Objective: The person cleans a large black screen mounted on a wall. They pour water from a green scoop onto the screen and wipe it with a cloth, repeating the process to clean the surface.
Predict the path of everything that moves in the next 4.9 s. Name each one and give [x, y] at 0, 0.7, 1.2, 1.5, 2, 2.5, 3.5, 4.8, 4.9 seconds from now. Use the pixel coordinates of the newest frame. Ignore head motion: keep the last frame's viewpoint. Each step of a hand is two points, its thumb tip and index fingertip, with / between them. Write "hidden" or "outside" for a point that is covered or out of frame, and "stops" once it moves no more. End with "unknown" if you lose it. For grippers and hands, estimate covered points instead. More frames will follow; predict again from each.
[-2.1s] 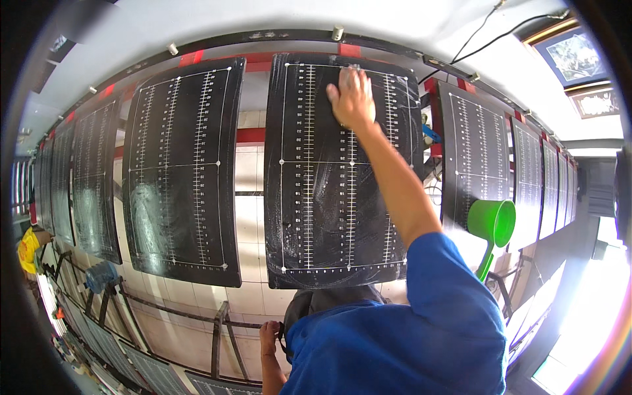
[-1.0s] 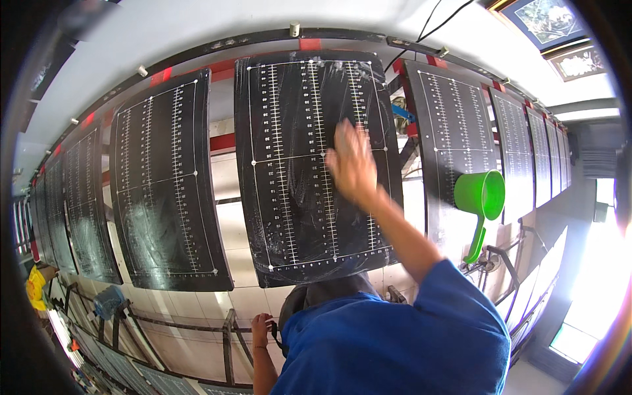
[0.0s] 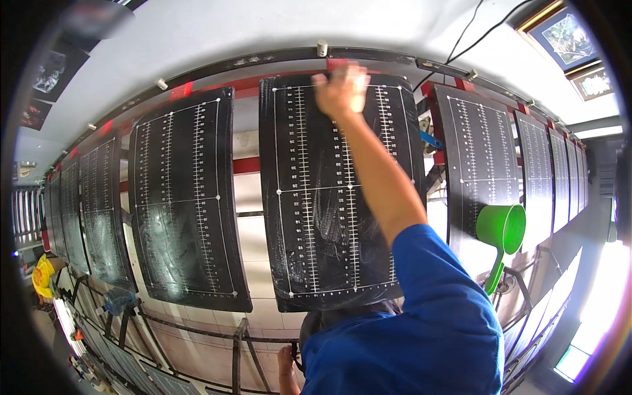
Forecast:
left hand: [288, 344]/[293, 344] [295, 335]/[300, 335] [279, 340]/[284, 341] [261, 323]/[265, 325] [230, 312]/[235, 315] [231, 319]/[235, 322] [252, 334]/[256, 335] [263, 346]/[269, 347] [267, 345]/[272, 347]
right hand: [321, 77]/[350, 64] [266, 227]/[257, 201] [374, 81]/[386, 65] [397, 206]/[413, 183] [315, 278]/[332, 258] [303, 279]/[318, 258] [266, 266]/[268, 241] [307, 124]/[321, 103] [282, 210]/[289, 183]

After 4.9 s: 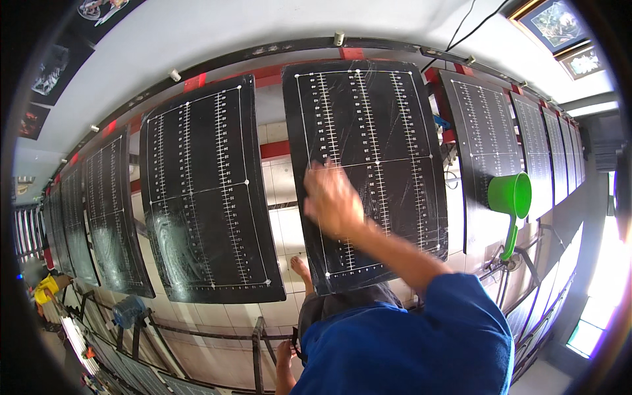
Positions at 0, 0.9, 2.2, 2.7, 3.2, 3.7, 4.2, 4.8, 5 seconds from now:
left hand: [289, 338]/[293, 340] [273, 323]/[277, 324] [259, 306]/[263, 308] [262, 322]/[267, 324] [264, 324]/[269, 326] [266, 333]/[273, 334] [303, 356]/[304, 356] [289, 329]/[294, 329] [277, 323]/[282, 323]
right hand: [314, 191]/[320, 164] [349, 204]/[363, 179] [404, 190]/[427, 178] [420, 192]/[445, 181] [370, 215]/[383, 188] [288, 164]/[296, 130] [369, 63]/[390, 57] [309, 286]/[303, 261] [355, 272]/[354, 251]

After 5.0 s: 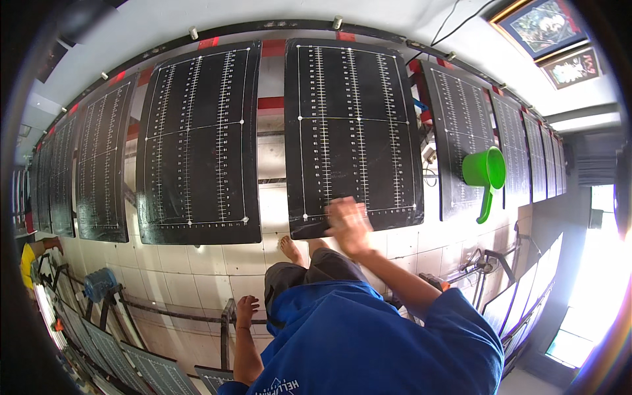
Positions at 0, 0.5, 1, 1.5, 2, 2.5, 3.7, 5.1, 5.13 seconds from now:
left hand: [250, 296]/[254, 297] [238, 280]/[241, 281] [262, 286]/[264, 287] [278, 284]/[280, 285] [264, 300]/[269, 297] outside [75, 310]/[77, 307] [51, 303]/[52, 302] [49, 300]/[50, 299]
right hand: [331, 229]/[331, 207] [306, 221]/[310, 198] [398, 198]/[411, 183] [443, 152]/[452, 140] [331, 160]/[325, 143] [128, 242]/[123, 229] [68, 263]/[69, 258] unknown

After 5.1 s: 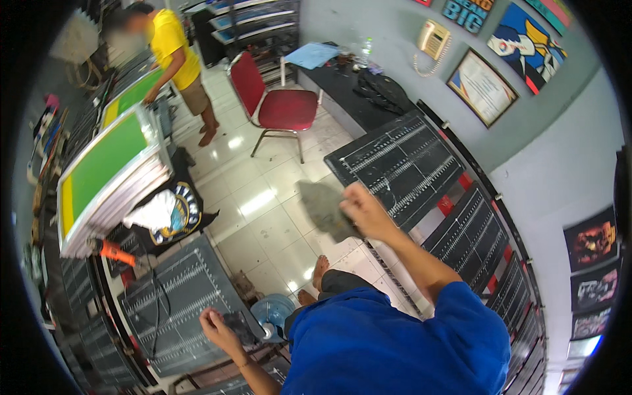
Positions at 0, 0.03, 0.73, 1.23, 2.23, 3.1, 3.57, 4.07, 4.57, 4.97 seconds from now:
grey wiping cloth: [327, 208] [340, 197] [392, 162] [393, 206] [451, 171] [449, 149] [363, 149] [441, 148] [409, 227] [350, 154]
left hand: [211, 313]/[213, 309] [210, 301]/[211, 296] [268, 188]/[269, 190] [254, 159]/[255, 164] [244, 190]/[243, 195] [230, 214]/[227, 221] [248, 191]/[248, 198] [243, 202]/[241, 210] [257, 180]/[255, 187] [259, 176]/[256, 182]
right hand: [339, 207]/[343, 202] [354, 196]/[358, 193] [369, 183]/[382, 170] [372, 222]/[385, 213] [435, 161]/[445, 164] [438, 144]/[443, 150] [333, 162]/[340, 148] [433, 142]/[438, 146] [391, 229]/[408, 227] [330, 153]/[340, 147]

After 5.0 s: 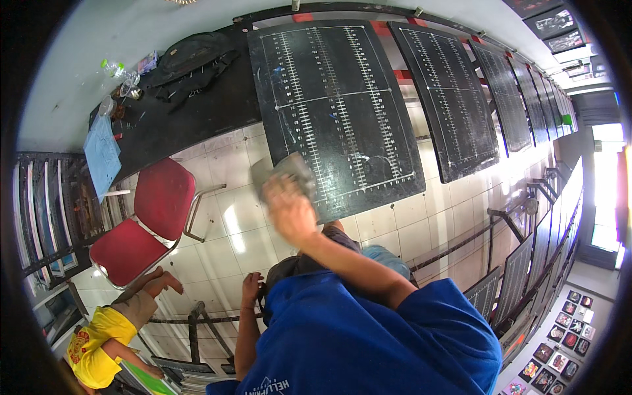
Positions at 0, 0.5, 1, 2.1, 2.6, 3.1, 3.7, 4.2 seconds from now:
grey wiping cloth: [283, 175] [387, 171] [416, 153] [285, 30] [287, 192] [430, 181] [474, 143] [474, 141]
left hand: [257, 273]/[260, 273] [245, 294]/[252, 295] [246, 284]/[254, 285] [322, 310]/[328, 306] [301, 273]/[306, 268] [310, 276]/[316, 274] [306, 253]/[309, 254] [365, 265]/[368, 268]
right hand: [274, 205]/[270, 188] [356, 197]/[362, 178] [402, 170]/[409, 152] [268, 44]/[269, 30] [305, 235]/[286, 231] [446, 197]/[437, 187] [510, 131]/[509, 126] [451, 153]/[456, 130]

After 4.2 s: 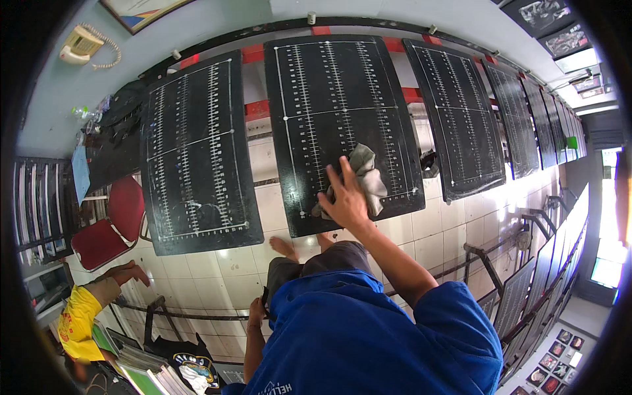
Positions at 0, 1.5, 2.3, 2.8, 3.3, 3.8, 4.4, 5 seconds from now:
grey wiping cloth: [361, 181] [313, 215] [380, 42] [418, 184] [316, 91] [338, 109] [289, 118] [294, 48]
left hand: [260, 295]/[266, 299] [267, 285]/[275, 286] [287, 300]/[293, 303] [267, 266]/[274, 269] [287, 291]/[291, 292] [287, 285]/[292, 288] [283, 298]/[289, 298] [309, 315]/[313, 314]
right hand: [318, 198]/[330, 167] [307, 238]/[288, 224] [370, 40]/[375, 30] [414, 195]/[422, 179] [304, 102]/[298, 84] [327, 127]/[324, 109] [277, 130]/[269, 114] [276, 52]/[277, 37]

